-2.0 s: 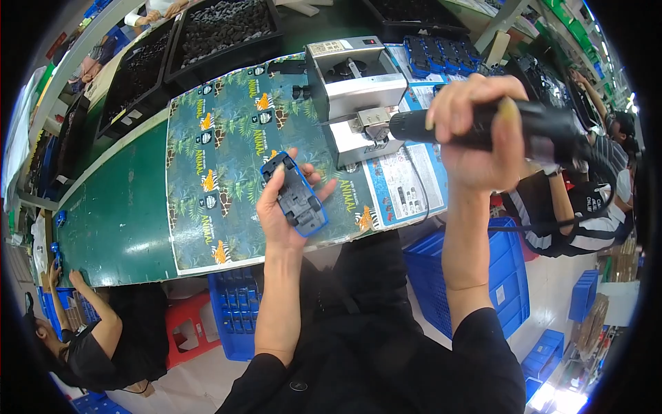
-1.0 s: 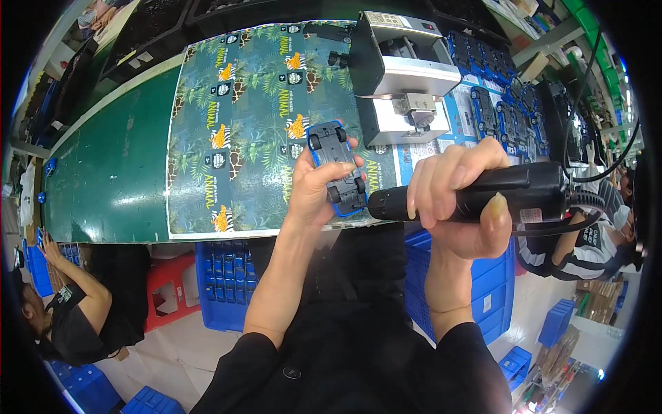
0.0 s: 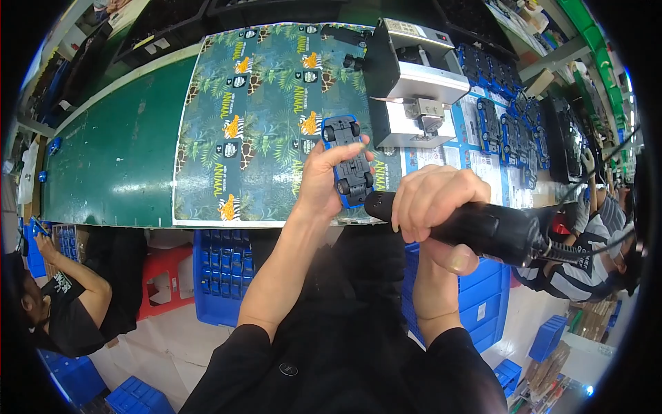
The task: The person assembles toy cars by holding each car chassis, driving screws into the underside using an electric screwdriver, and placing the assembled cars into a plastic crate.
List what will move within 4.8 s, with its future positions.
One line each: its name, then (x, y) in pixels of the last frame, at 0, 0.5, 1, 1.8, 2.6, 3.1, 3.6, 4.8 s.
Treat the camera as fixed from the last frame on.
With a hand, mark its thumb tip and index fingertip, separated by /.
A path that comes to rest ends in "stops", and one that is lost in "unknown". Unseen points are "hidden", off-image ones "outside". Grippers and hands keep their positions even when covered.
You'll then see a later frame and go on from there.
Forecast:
black electric screwdriver: (460, 224) (493, 212) (511, 207) (545, 236) (518, 143) (517, 163) (472, 187) (495, 193)
blue toy car: (349, 161) (266, 145) (47, 178) stops
blue toy car: (488, 125) hidden hidden (499, 146) (369, 205) (358, 204) (347, 207) (352, 214)
left hand: (356, 150)/(356, 125) (272, 184)/(274, 127) (318, 186)/(312, 152) (495, 141)/(480, 116) (357, 172)/(356, 167) (372, 179)/(365, 165) (371, 185)/(364, 167) (387, 184)/(380, 161)
right hand: (452, 273)/(439, 220) (528, 226)/(506, 194) (521, 204)/(515, 187) (523, 227)/(532, 217) (499, 112)/(506, 111) (550, 148)/(528, 132) (491, 193)/(482, 161) (565, 215)/(544, 181)

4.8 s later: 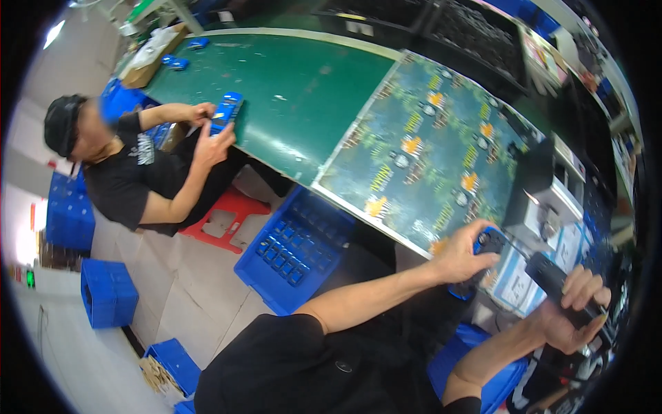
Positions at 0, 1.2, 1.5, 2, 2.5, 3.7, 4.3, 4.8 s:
black electric screwdriver: (567, 291) (553, 279) (552, 278) (573, 282) (594, 246) (569, 279) (549, 283) (525, 286)
blue toy car: (476, 263) (487, 251) (486, 252) (510, 245) (545, 226) (525, 231) (515, 221) (472, 221)
left hand: (493, 254)/(496, 234) (488, 262)/(490, 240) (488, 261)/(491, 241) (482, 249)/(487, 225) (473, 230)/(473, 197) (477, 230)/(475, 195) (481, 229)/(476, 194) (492, 229)/(491, 196)
right hand: (598, 321)/(596, 294) (537, 289)/(551, 267) (543, 311)/(551, 273) (580, 319)/(579, 272) (594, 222)/(594, 225) (591, 273)/(581, 264) (545, 288)/(548, 274) (533, 330)/(534, 292)

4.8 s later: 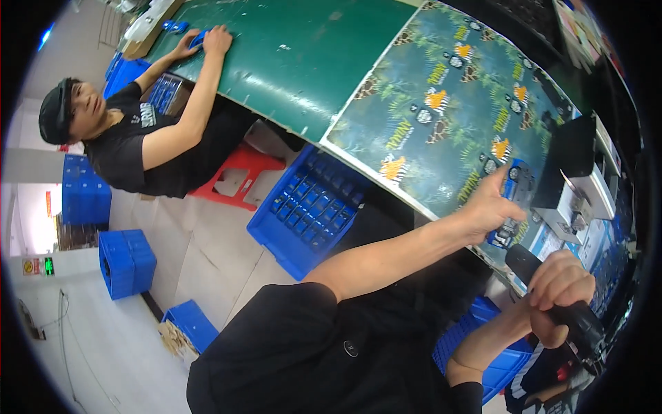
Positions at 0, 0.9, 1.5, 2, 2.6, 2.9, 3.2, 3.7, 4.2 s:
black electric screwdriver: (553, 295) (575, 316) (571, 295) (572, 296) (571, 322) (564, 371) (560, 362) (561, 376) (622, 279)
blue toy car: (510, 203) (577, 185) (492, 139) outside outside hidden hidden hidden hidden
blue toy car: hidden hidden hidden hidden hidden (608, 285) (599, 272) (589, 299) (513, 218)
left hand: (526, 212)/(528, 175) (488, 152)/(497, 144) (496, 184)/(513, 132) (319, 66)/(279, 35) (379, 110)/(384, 93) (570, 297)/(580, 279) (598, 277)/(596, 262) (589, 280)/(593, 263) (511, 202)/(509, 188)
right hand: (550, 351)/(560, 303) (576, 325)/(585, 302) (587, 297)/(583, 282) (587, 294)/(584, 282) (581, 326)/(586, 313) (557, 358)/(566, 353) (554, 360)/(562, 352) (564, 359)/(564, 359) (629, 247)/(630, 252)

